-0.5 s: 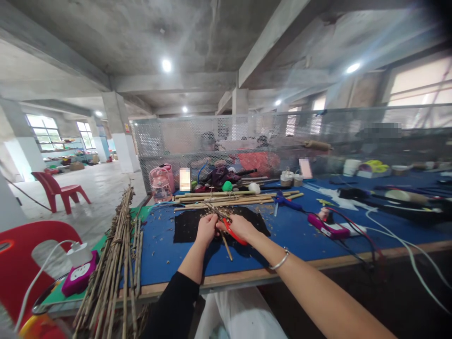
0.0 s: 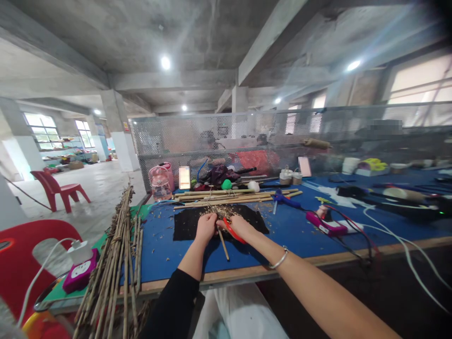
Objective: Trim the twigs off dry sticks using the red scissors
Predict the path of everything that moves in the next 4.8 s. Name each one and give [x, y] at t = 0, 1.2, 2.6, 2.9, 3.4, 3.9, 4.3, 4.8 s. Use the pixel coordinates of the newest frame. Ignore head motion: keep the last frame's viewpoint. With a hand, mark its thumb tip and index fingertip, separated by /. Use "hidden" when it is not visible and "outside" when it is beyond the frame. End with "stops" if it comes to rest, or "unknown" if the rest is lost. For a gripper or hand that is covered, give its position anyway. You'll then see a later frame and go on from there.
red-handled scissors: [226, 222] [226, 220] [226, 219] [225, 219] [227, 223] [234, 218] stops
left hand: [217, 214]/[218, 222] [220, 210]/[221, 215] [221, 213]/[222, 212] [222, 214]/[222, 212] [216, 215]/[218, 215] stops
right hand: [217, 224]/[224, 228] [218, 225]/[226, 220] [220, 224]/[227, 222] [219, 225]/[228, 220] [220, 227]/[230, 226] [230, 217]/[235, 218] [229, 217]/[236, 220] [228, 222]/[236, 220]

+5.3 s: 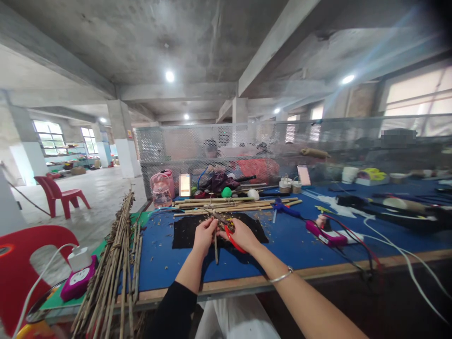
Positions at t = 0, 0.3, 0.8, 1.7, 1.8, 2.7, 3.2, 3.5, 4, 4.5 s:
red-handled scissors: [226, 228] [223, 226] [224, 229] [221, 227] [220, 228] [264, 228] [276, 229] stops
dry stick with twigs: [215, 236] [215, 235] [217, 237] [216, 236] [216, 237] [230, 245] [239, 249] [221, 232] [243, 241] [201, 229]
right hand: [220, 233]/[227, 227] [216, 229]/[221, 225] [217, 230]/[224, 231] [214, 231]/[223, 229] [214, 231]/[221, 230] [256, 219]/[258, 231] [271, 219]/[269, 233] stops

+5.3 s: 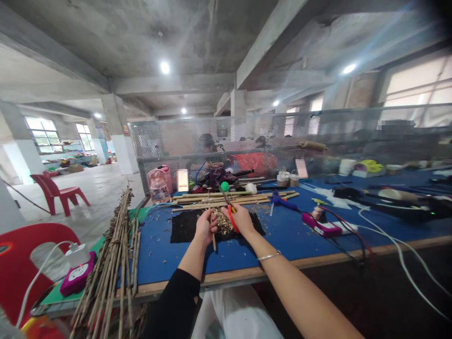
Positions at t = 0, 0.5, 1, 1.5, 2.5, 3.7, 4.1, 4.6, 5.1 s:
red-handled scissors: [230, 211] [229, 220] [223, 219] [221, 217] [226, 220] [224, 222] [223, 223] [221, 221] [224, 226]
left hand: [213, 208]/[212, 212] [212, 210]/[212, 213] [216, 212]/[215, 210] [215, 212]/[216, 209] [218, 214]/[219, 214] [217, 213]/[221, 216] [217, 213]/[220, 217] [218, 213]/[220, 218] [218, 214]/[220, 223]
right hand: [225, 211]/[229, 215] [223, 217]/[228, 221] [218, 225]/[223, 218] [215, 222]/[222, 219] [218, 223]/[223, 222] unknown

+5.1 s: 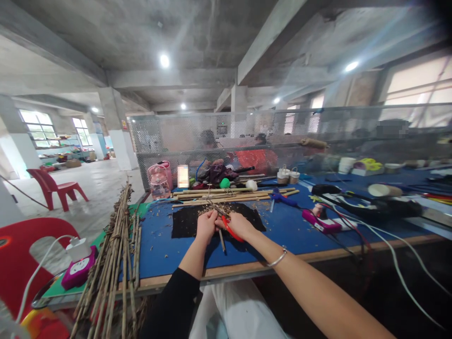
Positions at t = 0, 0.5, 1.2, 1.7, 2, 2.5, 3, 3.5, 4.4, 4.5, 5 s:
red-handled scissors: [225, 221] [237, 218] [230, 223] [227, 219] [225, 218] [224, 216] [224, 217] [227, 227] stops
left hand: [219, 210]/[221, 219] [214, 208]/[217, 210] [221, 210]/[218, 212] [222, 212]/[221, 212] [220, 210]/[221, 211] [220, 210]/[221, 210] [222, 211]/[222, 212] [223, 219]/[222, 221] [222, 217]/[223, 222] stops
right hand: [217, 225]/[224, 223] [227, 214]/[233, 223] [225, 226]/[230, 225] [222, 227]/[227, 217] unknown

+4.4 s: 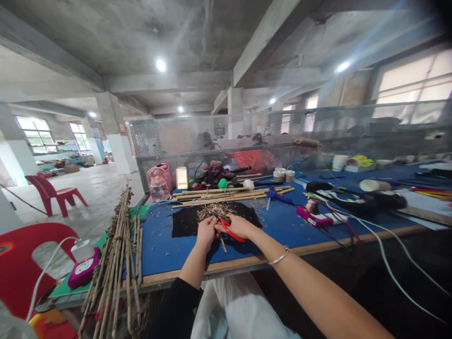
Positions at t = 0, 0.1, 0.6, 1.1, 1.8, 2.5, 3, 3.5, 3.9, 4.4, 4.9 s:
right hand: [217, 229]/[224, 224] [216, 229]/[226, 223] [214, 228]/[222, 226] [214, 228]/[224, 225] [217, 230]/[226, 230] [220, 230]/[225, 222] [217, 228]/[225, 219] [225, 223]/[228, 223] [219, 225]/[224, 218] [228, 226]/[230, 226] [222, 226]/[225, 223]

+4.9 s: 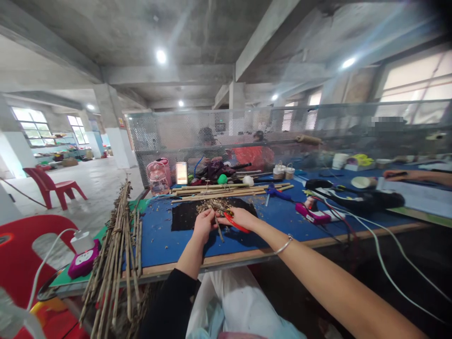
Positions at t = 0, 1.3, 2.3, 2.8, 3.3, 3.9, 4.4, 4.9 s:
red-handled scissors: [227, 217] [223, 219] [223, 220] [224, 221] [239, 217] [250, 214] [251, 212] [242, 215]
dry stick with twigs: [218, 223] [218, 222] [218, 224] [215, 224] [192, 215] [203, 219] [219, 227] [217, 217]
left hand: [217, 209]/[218, 212] [219, 210]/[220, 214] [219, 211]/[218, 210] [216, 209]/[216, 209] [202, 216]/[198, 219] [212, 223]/[212, 223] [228, 231]/[227, 230] [220, 207]/[218, 205]
right hand: [221, 221]/[224, 218] [214, 222]/[224, 216] [216, 224]/[224, 215] [218, 224]/[227, 220] [231, 215]/[237, 219] [244, 207]/[246, 217] [246, 207]/[247, 217] [234, 212]/[239, 219]

